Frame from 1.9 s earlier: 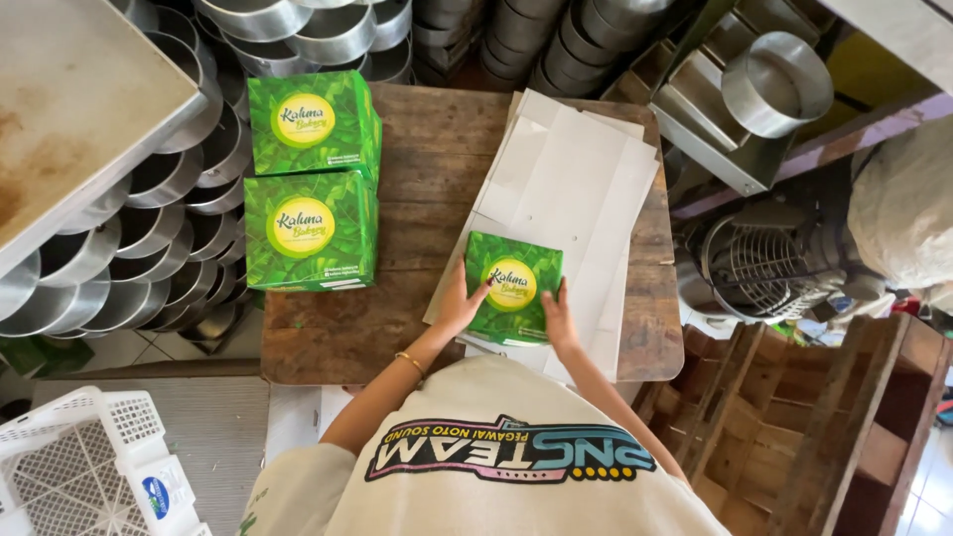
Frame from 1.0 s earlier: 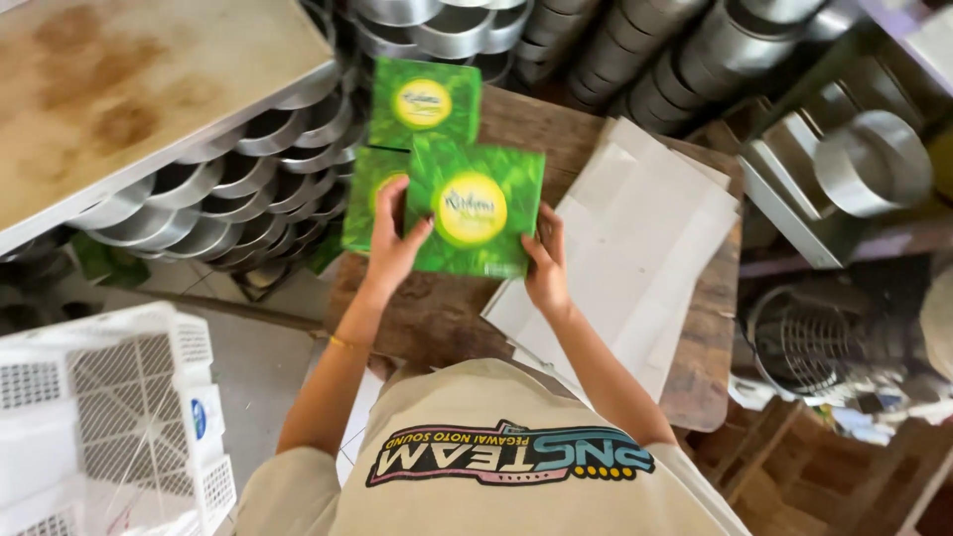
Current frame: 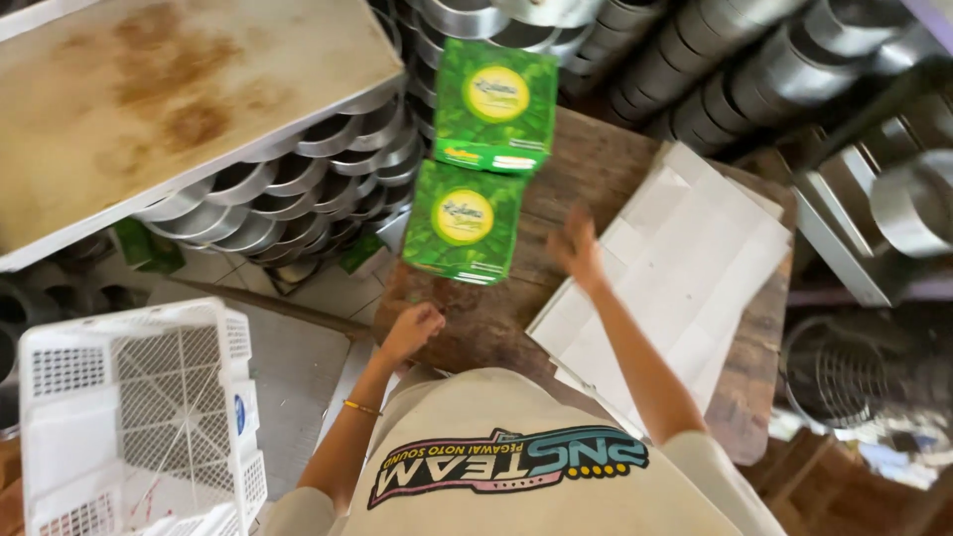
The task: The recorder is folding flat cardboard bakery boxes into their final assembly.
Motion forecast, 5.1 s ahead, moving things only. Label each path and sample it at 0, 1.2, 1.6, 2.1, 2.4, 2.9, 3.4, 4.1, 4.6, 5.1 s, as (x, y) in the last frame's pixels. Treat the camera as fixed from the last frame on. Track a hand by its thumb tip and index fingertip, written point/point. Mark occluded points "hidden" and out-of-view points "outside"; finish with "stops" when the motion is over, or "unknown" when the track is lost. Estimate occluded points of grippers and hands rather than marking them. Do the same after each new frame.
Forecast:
flat green and white box blank: (667, 290) (665, 281) (665, 278) (662, 277) (657, 274) (658, 272) (777, 288) (722, 272) (656, 283) (681, 248)
left hand: (442, 317)/(439, 323) (532, 314)/(513, 302) (526, 323)/(519, 306) (524, 318)/(522, 310) (520, 317)/(513, 299) (531, 332)/(543, 327) (566, 295)/(560, 249) (551, 317)/(558, 289) (543, 362)/(565, 332) (554, 291)/(526, 234)
right hand: (554, 239)/(576, 208) (568, 360)/(566, 341) (571, 363)/(568, 342) (553, 362)/(552, 339) (539, 366)/(548, 340) (558, 361)/(559, 338) (724, 386)/(717, 377) (659, 373)/(665, 362) (572, 373)/(562, 345) (682, 378)/(675, 374)

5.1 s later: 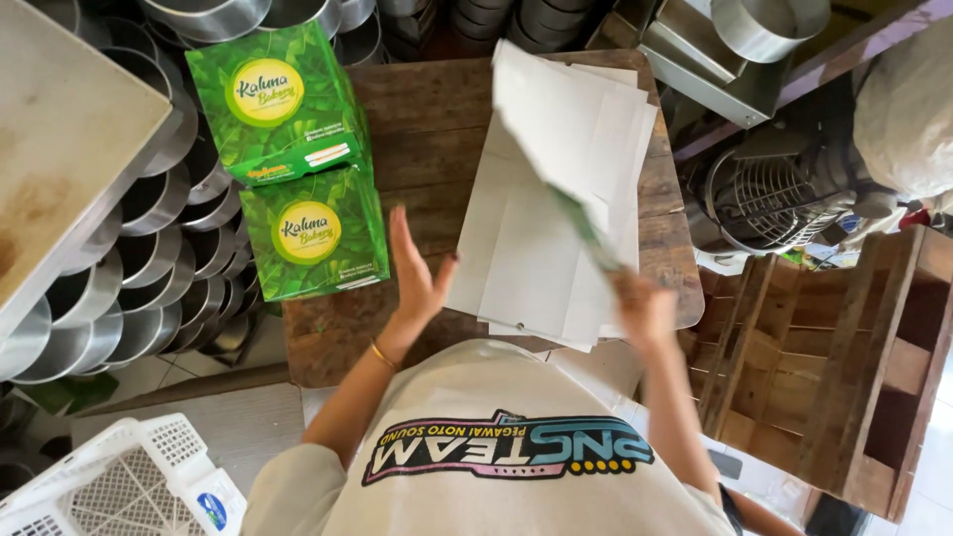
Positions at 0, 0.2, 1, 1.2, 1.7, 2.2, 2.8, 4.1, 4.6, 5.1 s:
flat green and white box blank: (558, 156) (654, 185) (609, 230) (572, 245) (570, 246) (577, 239) (630, 188) (548, 203) (539, 211) (536, 212)
left hand: (455, 255)/(400, 213) (446, 223)/(415, 184) (462, 127)/(461, 113) (458, 142)/(451, 129) (455, 164)/(444, 140) (456, 164)/(437, 165) (474, 69)/(454, 66) (511, 299)/(500, 297) (511, 305)/(503, 257) (509, 315)/(500, 261)
right hand: (620, 277)/(614, 276) (764, 305)/(772, 304) (781, 364)/(785, 359) (710, 347)/(713, 341) (688, 333)/(730, 329) (709, 341)/(715, 342) (794, 341)/(794, 336) (526, 309)/(524, 302) (523, 313)/(542, 269) (527, 317)/(543, 270)

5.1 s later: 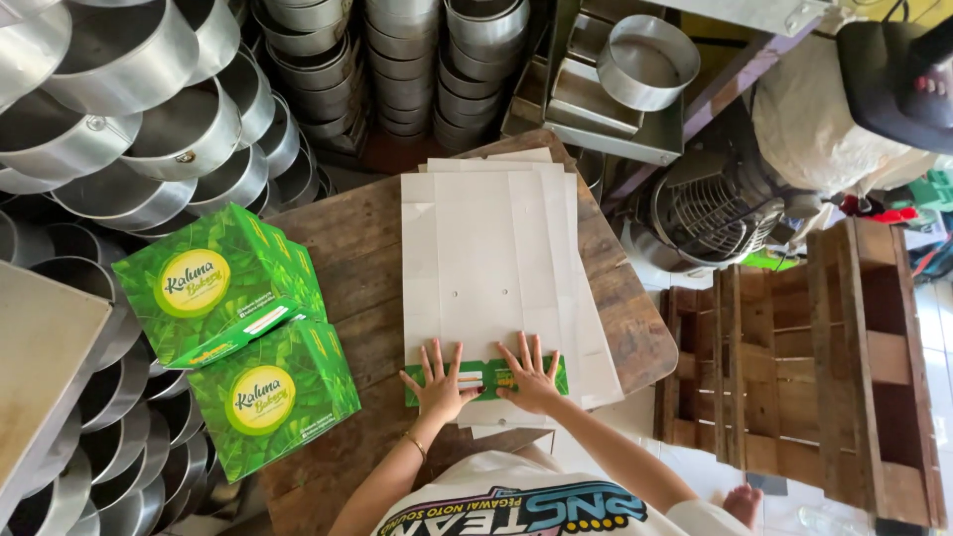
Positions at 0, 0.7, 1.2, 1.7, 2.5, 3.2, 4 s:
flat green and white box blank: (479, 289) (481, 294) (487, 306) (480, 313) (473, 311) (473, 302) (493, 337)
left hand: (480, 396)/(458, 344) (479, 398)/(475, 357) (490, 388)/(479, 377) (479, 319)/(470, 325) (467, 389)/(421, 339) (466, 370)/(420, 323) (480, 328)/(461, 335)
right hand: (497, 395)/(500, 344) (497, 397)/(500, 361) (506, 391)/(512, 389) (467, 385)/(462, 351) (472, 386)/(459, 342) (478, 376)/(458, 332) (533, 372)/(549, 347)

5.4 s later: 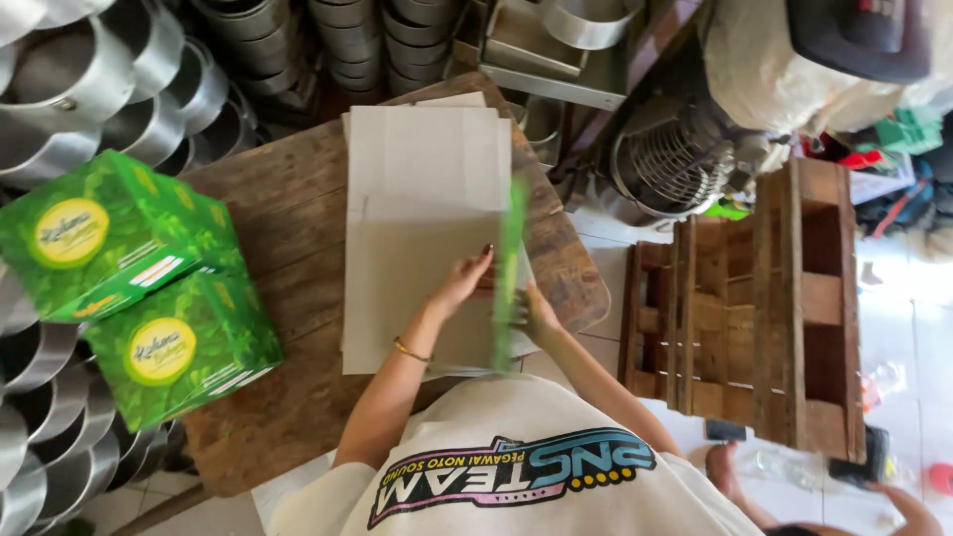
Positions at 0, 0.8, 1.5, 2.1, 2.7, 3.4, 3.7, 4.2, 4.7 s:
flat green and white box blank: (462, 283) (396, 282) (399, 279) (422, 275) (461, 274) (475, 284) (470, 281) (472, 278) (476, 273)
left hand: (487, 257)/(477, 278) (436, 320)/(433, 304) (403, 357)/(397, 340) (435, 329)/(446, 320) (461, 355)/(472, 336) (371, 257)/(365, 236) (410, 259)/(372, 229) (401, 260)/(383, 231) (415, 259)/(385, 224)
right hand: (530, 281)/(508, 290) (450, 306)/(448, 281) (465, 318)/(446, 274) (471, 259)/(473, 254) (540, 262)/(530, 264) (578, 265)/(574, 268) (562, 265)/(577, 253) (561, 268)/(573, 254) (562, 265)/(584, 240)

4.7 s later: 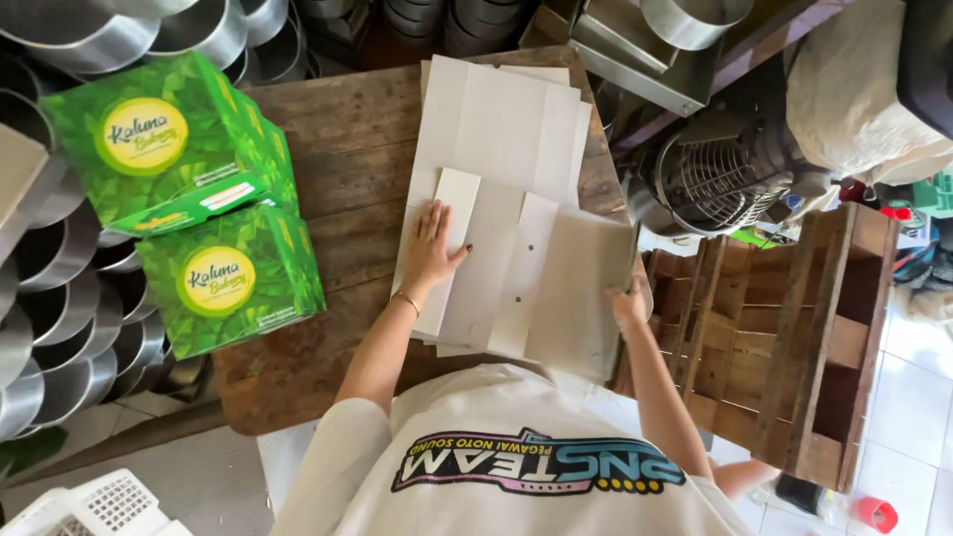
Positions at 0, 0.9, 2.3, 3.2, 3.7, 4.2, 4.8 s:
flat green and white box blank: (523, 274) (537, 296) (520, 294) (522, 295) (500, 299) (473, 284) (470, 290)
left hand: (468, 247)/(446, 204) (405, 250)/(416, 252) (403, 264)/(397, 238) (457, 301)/(443, 258) (430, 285)/(427, 245) (486, 266)/(462, 229) (480, 297)/(470, 248)
right hand: (608, 285)/(634, 265) (431, 241)/(430, 235) (471, 277)/(440, 258) (515, 225)/(508, 192) (512, 249)/(501, 240) (487, 256)/(476, 247) (516, 231)/(520, 205)

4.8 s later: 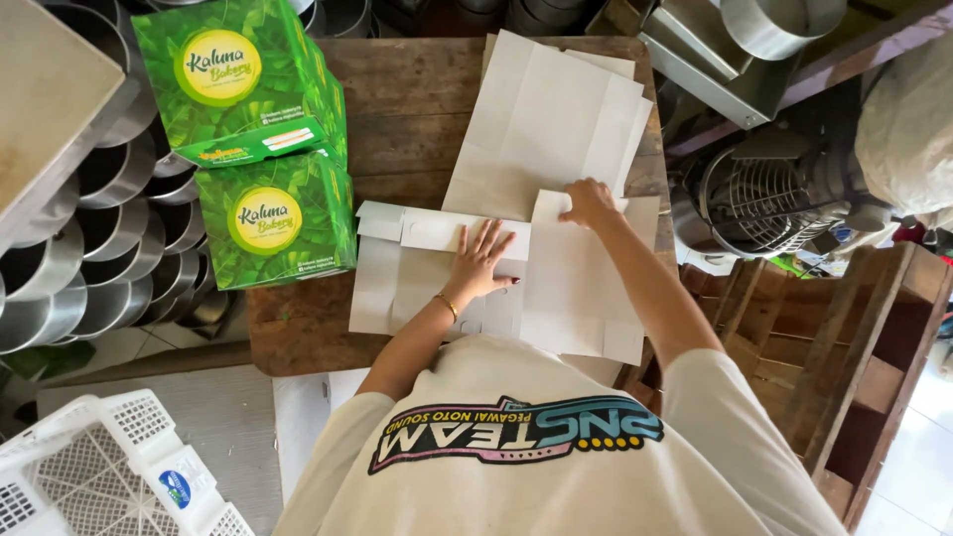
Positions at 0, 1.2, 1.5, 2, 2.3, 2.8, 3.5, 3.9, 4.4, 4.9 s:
flat green and white box blank: (506, 275) (508, 284) (506, 282) (502, 286) (501, 283) (499, 280) (513, 276) (549, 231) (550, 189) (558, 195)
left hand: (516, 284)/(513, 233) (538, 288)/(543, 238) (538, 289)/(542, 239) (541, 288)/(542, 238) (540, 288)/(542, 237) (540, 288)/(543, 238) (384, 286)/(347, 269) (412, 292)/(416, 291) (500, 303)/(510, 305) (521, 285)/(520, 280)
right hand: (561, 223)/(568, 197) (588, 266)/(594, 251) (566, 259)/(569, 232) (641, 245)/(630, 237) (634, 272)/(622, 250) (625, 296)/(617, 257) (626, 310)/(652, 307) (703, 210)/(715, 202) (562, 286)/(592, 272) (573, 308)/(573, 303)

